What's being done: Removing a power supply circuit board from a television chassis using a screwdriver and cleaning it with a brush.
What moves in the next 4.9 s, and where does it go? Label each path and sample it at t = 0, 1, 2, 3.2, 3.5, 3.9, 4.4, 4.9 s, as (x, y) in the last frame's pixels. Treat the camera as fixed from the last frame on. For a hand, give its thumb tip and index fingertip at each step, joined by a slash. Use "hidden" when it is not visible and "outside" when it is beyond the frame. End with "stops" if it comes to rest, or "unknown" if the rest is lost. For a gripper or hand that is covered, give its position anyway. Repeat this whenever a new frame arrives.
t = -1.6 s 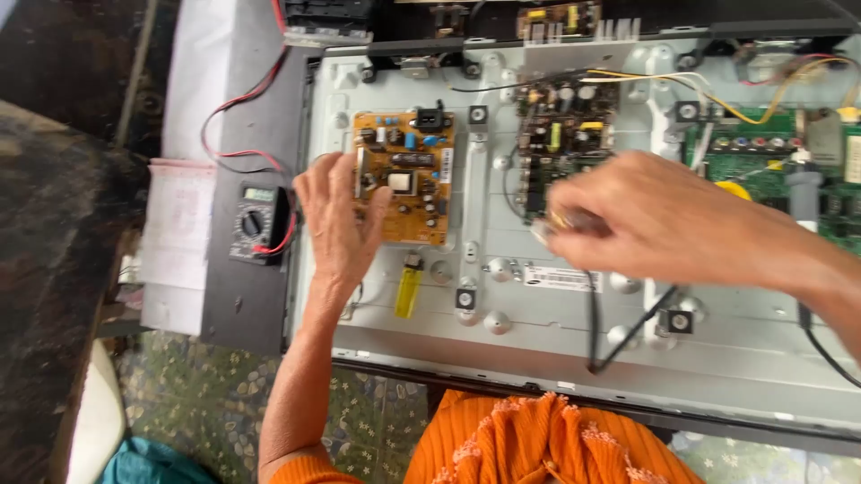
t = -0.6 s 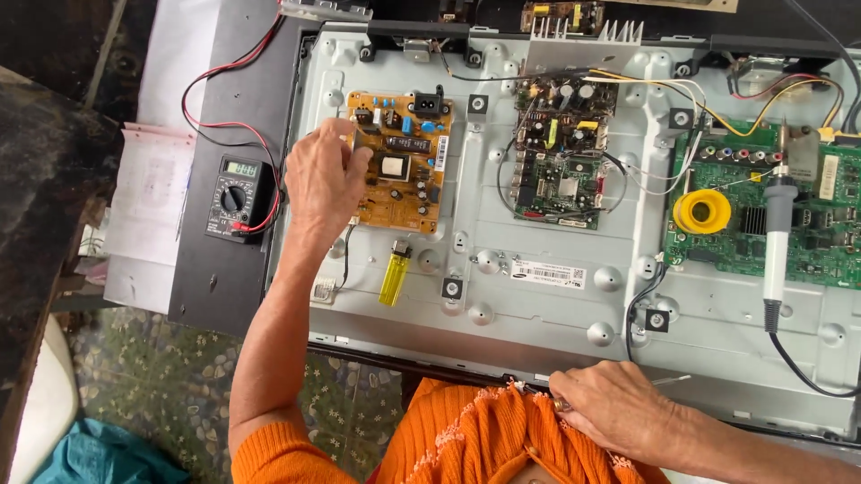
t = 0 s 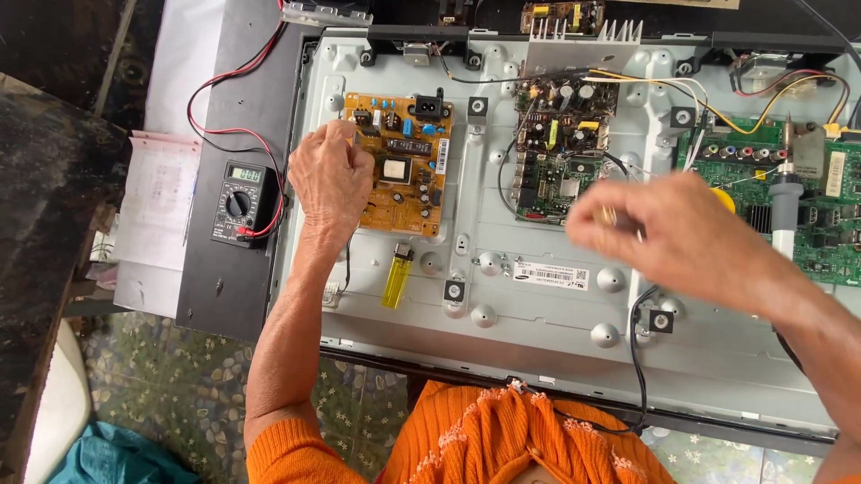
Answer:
orange power supply circuit board: (394, 164) (409, 182) (380, 183) (308, 165) (304, 161) (355, 165) (310, 171) (253, 175)
clear-handled screwdriver: (616, 218) (466, 93) (431, 112) (394, 75) (392, 84) (352, 93) (376, 91) (410, 137)
left hand: (344, 163)/(348, 154) (354, 168)/(366, 142) (339, 187)/(315, 197) (281, 190)/(280, 184) (318, 197)/(274, 200) (365, 214)/(340, 205) (327, 225)/(290, 224) (266, 231)/(239, 247)
right hand: (576, 232)/(571, 237) (431, 128)/(450, 118) (404, 141)/(407, 138) (366, 48)/(361, 61) (377, 52)/(345, 70) (402, 67)/(359, 82) (407, 59)/(372, 76) (394, 145)/(391, 154)

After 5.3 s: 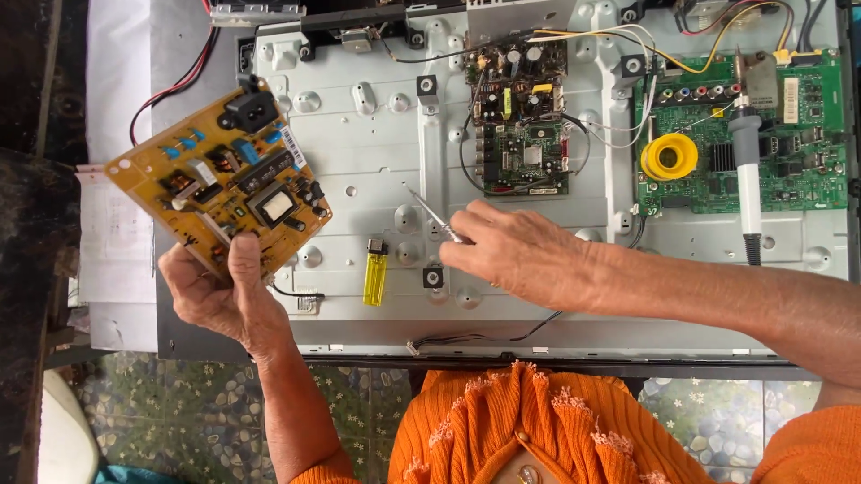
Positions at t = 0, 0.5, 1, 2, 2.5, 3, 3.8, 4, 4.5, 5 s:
orange power supply circuit board: (226, 186) (241, 183) (243, 187) (243, 184) (245, 185) (245, 185) (243, 187) (243, 186) (264, 176) (323, 157)
clear-handled screwdriver: (448, 229) (448, 251) (444, 262) (475, 235) (473, 249) (472, 245) (452, 245) (457, 250) (474, 221) (407, 33)
left hand: (240, 241)/(214, 250) (258, 228)/(229, 240) (260, 223)/(231, 236) (260, 224)/(230, 235) (261, 225)/(230, 235) (262, 223)/(232, 233) (257, 225)/(229, 237) (257, 225)/(231, 237) (257, 209)/(242, 220) (301, 193)/(287, 184)
right hand: (489, 237)/(470, 259) (463, 264)/(463, 273) (446, 275)/(454, 283) (489, 250)/(481, 255) (487, 263)/(471, 274) (484, 256)/(461, 274) (465, 257)/(456, 268) (473, 261)/(462, 275) (473, 240)/(453, 249) (385, 100)/(376, 56)

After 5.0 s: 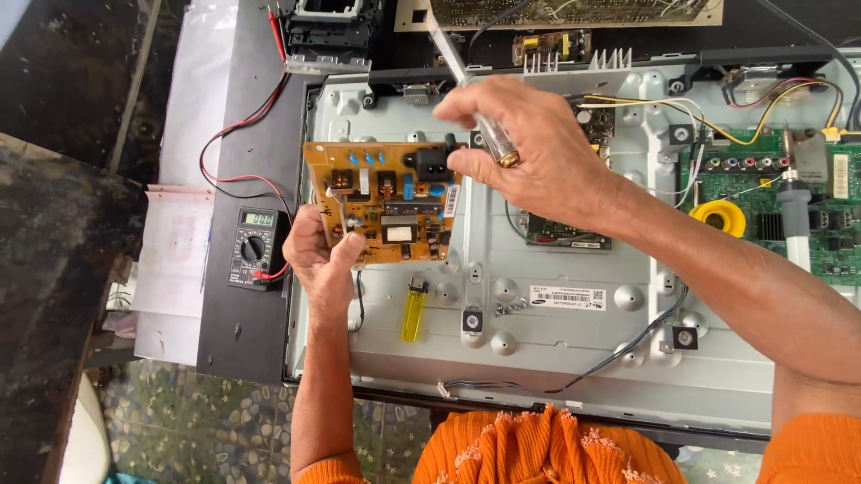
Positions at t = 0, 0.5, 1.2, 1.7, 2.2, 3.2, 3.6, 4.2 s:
orange power supply circuit board: (383, 202) (366, 198) (338, 189) (330, 212) (356, 217) (240, 283) (322, 220) (323, 208)
clear-handled screwdriver: (474, 101) (434, 117) (472, 152) (439, 182) (478, 165) (459, 180) (514, 230) (578, 284)
left hand: (357, 232)/(344, 222) (342, 222)/(336, 198) (310, 222)/(304, 213) (296, 248)/(296, 235) (320, 250)/(321, 230) (237, 279)/(275, 254) (303, 252)/(288, 234) (296, 253)/(265, 238)
right hand: (448, 157)/(443, 118) (416, 145)/(402, 121) (449, 154)/(448, 166) (403, 188)/(404, 182) (446, 171)/(459, 149) (431, 193)/(437, 175) (506, 245)/(493, 230) (603, 306)/(581, 293)

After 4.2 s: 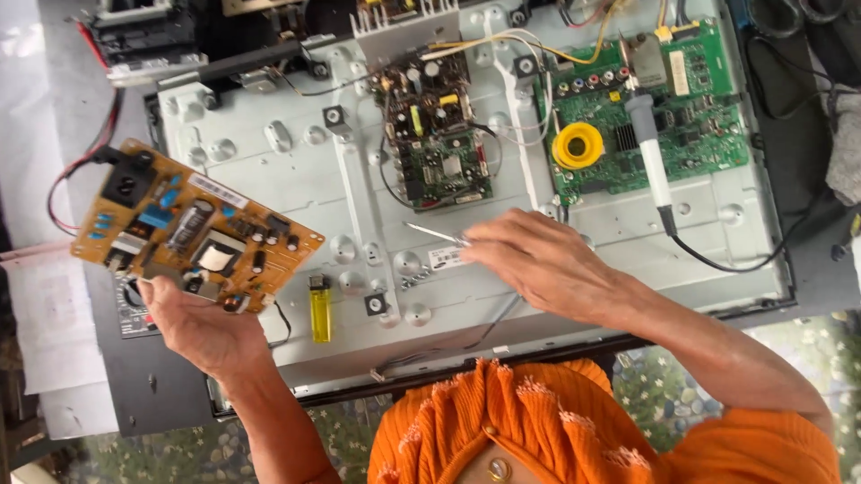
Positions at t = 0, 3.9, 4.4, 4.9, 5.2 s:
orange power supply circuit board: (191, 231) (155, 262) (135, 262) (165, 264) (126, 297)
clear-handled screwdriver: (464, 242) (420, 267) stops
black-handled paintbrush: hidden hidden hidden (554, 60) (351, 180)
left hand: (165, 290)/(137, 281) (113, 336)/(115, 264) (84, 343)/(104, 253) (110, 342)/(128, 258) (73, 388)/(82, 282)

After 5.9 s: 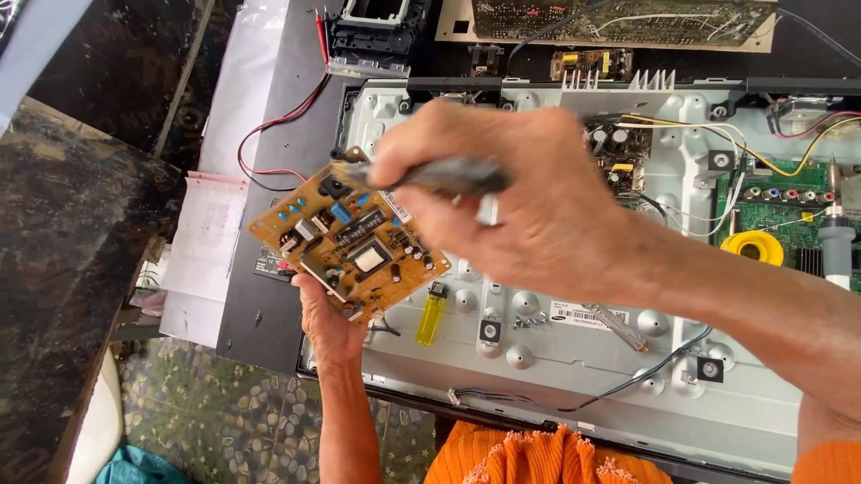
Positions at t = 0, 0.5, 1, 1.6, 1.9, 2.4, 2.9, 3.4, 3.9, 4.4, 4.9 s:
orange power supply circuit board: (350, 235) (354, 227) (364, 314) (364, 307) (369, 218) (352, 220) (347, 236) (339, 230) (330, 231) (325, 233) (324, 239)
black-handled paintbrush: (424, 175) (300, 272) (290, 271) (253, 248) (259, 263) (285, 310) (329, 337) (339, 338) (389, 366) (344, 293) (407, 331)
left hand: (299, 278)/(319, 233) (320, 277)/(323, 249) (310, 283)/(325, 254) (300, 282)/(323, 243) (303, 269)/(321, 226) (309, 256)/(321, 222) (308, 275)/(315, 247) (295, 272)/(300, 243) (291, 274)/(293, 249) (286, 284)/(304, 248) (272, 280)/(294, 246)
right hand: (399, 182)/(386, 179) (334, 238)/(294, 223) (277, 285)/(284, 248) (200, 269)/(250, 230) (220, 272)/(263, 240) (241, 316)/(273, 287) (293, 342)/(312, 320) (302, 345)/(307, 314) (354, 386)/(374, 372) (322, 307)/(332, 299) (398, 355)/(407, 346)

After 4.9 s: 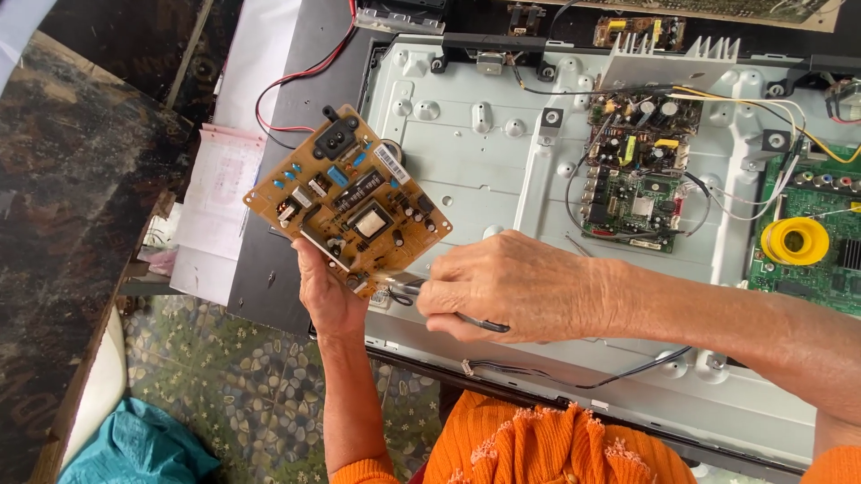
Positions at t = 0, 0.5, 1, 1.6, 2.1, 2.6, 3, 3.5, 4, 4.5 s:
orange power supply circuit board: (347, 202) (340, 207) (350, 211) (345, 213) (347, 220) (355, 226) (350, 224) (367, 232) stops
black-handled paintbrush: (437, 298) (482, 316) (435, 307) (463, 319) (472, 297) (484, 265) (500, 313) (520, 238) (502, 172) (435, 231)
left hand: (293, 241)/(316, 207) (281, 238)/(306, 212) (291, 242)/(318, 219) (287, 243)/(310, 222) (293, 256)/(301, 228) (301, 267)/(303, 237) (298, 261)/(305, 232) (313, 265)/(317, 236) (318, 263)/(323, 230) (330, 259)/(341, 226)
right hand: (427, 322)/(435, 314) (455, 324)/(464, 321) (445, 341)/(435, 327) (473, 352)/(474, 338) (477, 327)/(480, 321) (471, 272)/(473, 268) (491, 319)/(502, 313) (484, 230)/(480, 232) (472, 173)/(476, 172) (400, 214)/(420, 221)

